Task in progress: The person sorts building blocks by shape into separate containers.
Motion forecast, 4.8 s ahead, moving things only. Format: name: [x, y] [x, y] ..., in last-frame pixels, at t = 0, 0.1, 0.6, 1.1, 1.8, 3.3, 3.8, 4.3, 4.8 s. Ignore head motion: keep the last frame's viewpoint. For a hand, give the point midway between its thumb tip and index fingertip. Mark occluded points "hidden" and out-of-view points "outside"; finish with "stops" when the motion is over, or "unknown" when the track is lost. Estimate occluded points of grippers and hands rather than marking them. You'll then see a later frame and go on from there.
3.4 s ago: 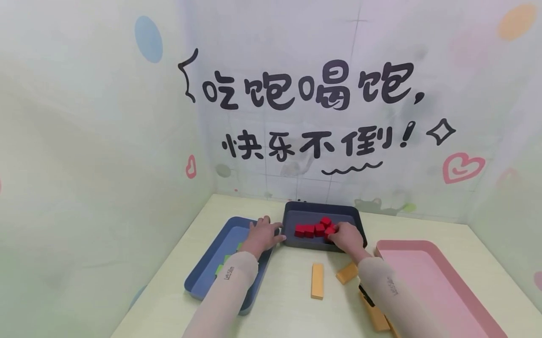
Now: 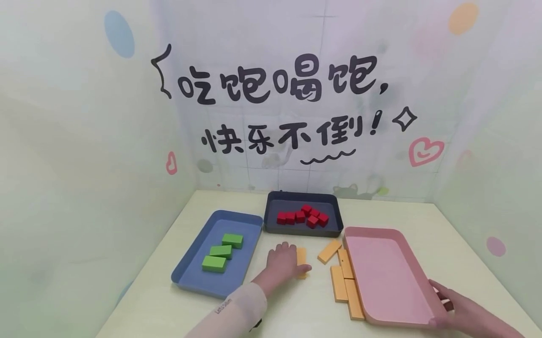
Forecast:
long yellow block: [302, 261] [301, 261] [305, 258] [301, 255] [303, 248] [371, 243] [370, 256] stops
left hand: [294, 262] [294, 264] [289, 265] [284, 261] [289, 250] [357, 244] [354, 239] [335, 233] [325, 245]

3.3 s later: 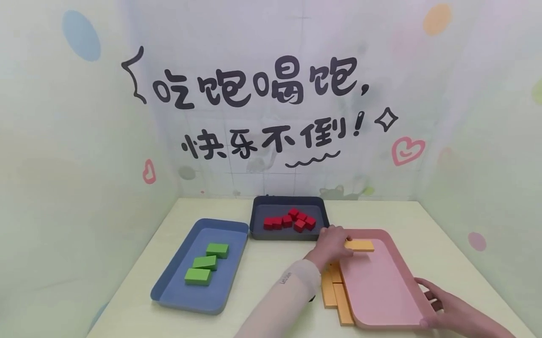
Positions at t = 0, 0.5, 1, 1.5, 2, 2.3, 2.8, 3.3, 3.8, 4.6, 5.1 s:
long yellow block: [358, 245] [357, 260] stops
long yellow block: [317, 256] [317, 256] [317, 256] [317, 256] [318, 254] [316, 254] [313, 254] [308, 248] [311, 240] [328, 241] [350, 249]
left hand: [344, 246] [341, 241] [322, 236] [312, 250] [307, 258] [302, 258] [297, 256] [296, 250] [298, 243] [316, 245] [338, 251]

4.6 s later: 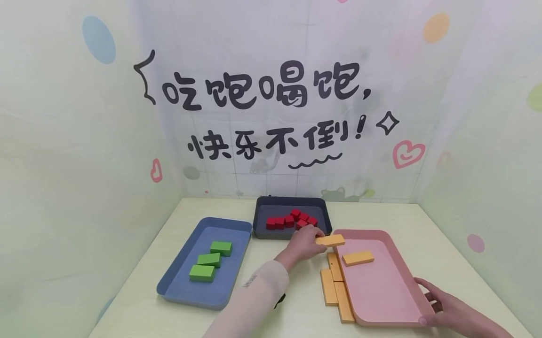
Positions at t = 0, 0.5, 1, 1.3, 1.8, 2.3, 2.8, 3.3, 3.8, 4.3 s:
long yellow block: [329, 240] [352, 248] [366, 259] [368, 264] [363, 274] stops
long yellow block: [329, 287] [329, 287] [329, 287] [329, 287] [329, 287] [329, 287] [329, 287] [328, 292] [322, 293] [313, 283]
left hand: [318, 244] [339, 250] [354, 261] [355, 263] [341, 249] [324, 249] [319, 269] [317, 280] [310, 284] [298, 276]

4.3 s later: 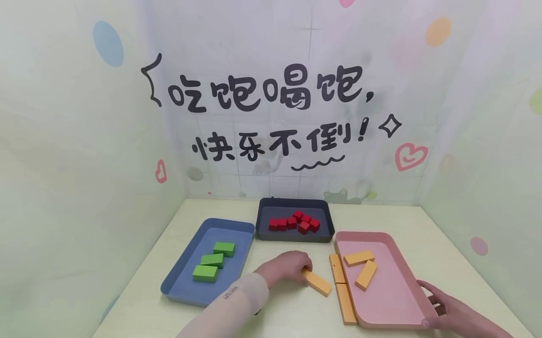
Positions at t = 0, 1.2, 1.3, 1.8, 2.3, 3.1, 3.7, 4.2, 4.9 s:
long yellow block: [317, 283] [318, 250] [321, 249] [341, 252] [372, 266] [389, 292] stops
left hand: [301, 277] [305, 251] [307, 252] [327, 256] [358, 270] [377, 284] [361, 262] [334, 246] [326, 260]

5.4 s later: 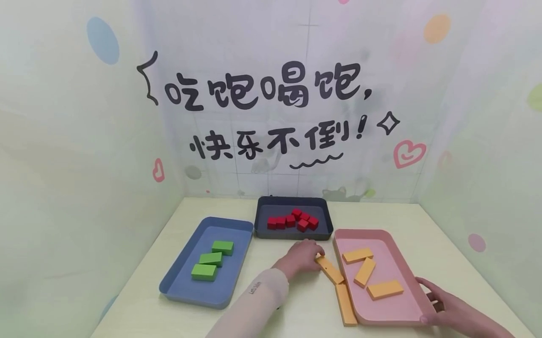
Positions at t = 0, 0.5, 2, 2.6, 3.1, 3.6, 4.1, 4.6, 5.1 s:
long yellow block with dark dot: [330, 269] [330, 271] [321, 262] [319, 246] [326, 239] [340, 236] [354, 238] [352, 246] [352, 246]
left hand: [315, 261] [317, 265] [303, 260] [303, 248] [310, 243] [326, 239] [339, 240] [338, 234] [329, 236]

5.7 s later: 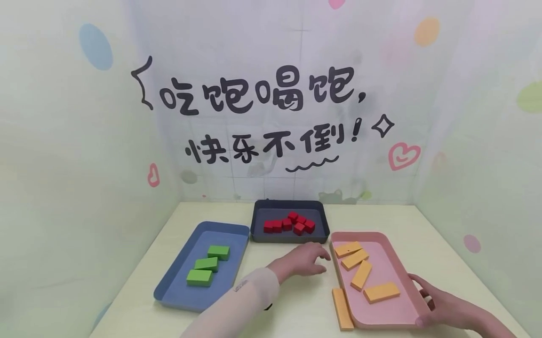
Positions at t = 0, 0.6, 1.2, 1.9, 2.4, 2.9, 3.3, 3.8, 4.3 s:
long yellow block: [342, 309] [342, 309] [343, 314] [336, 311] [315, 271] [318, 243] [342, 247] [370, 263] [380, 281]
left hand: [320, 264] [327, 292] [328, 300] [320, 300] [299, 267] [302, 247] [324, 252] [352, 269] [361, 286]

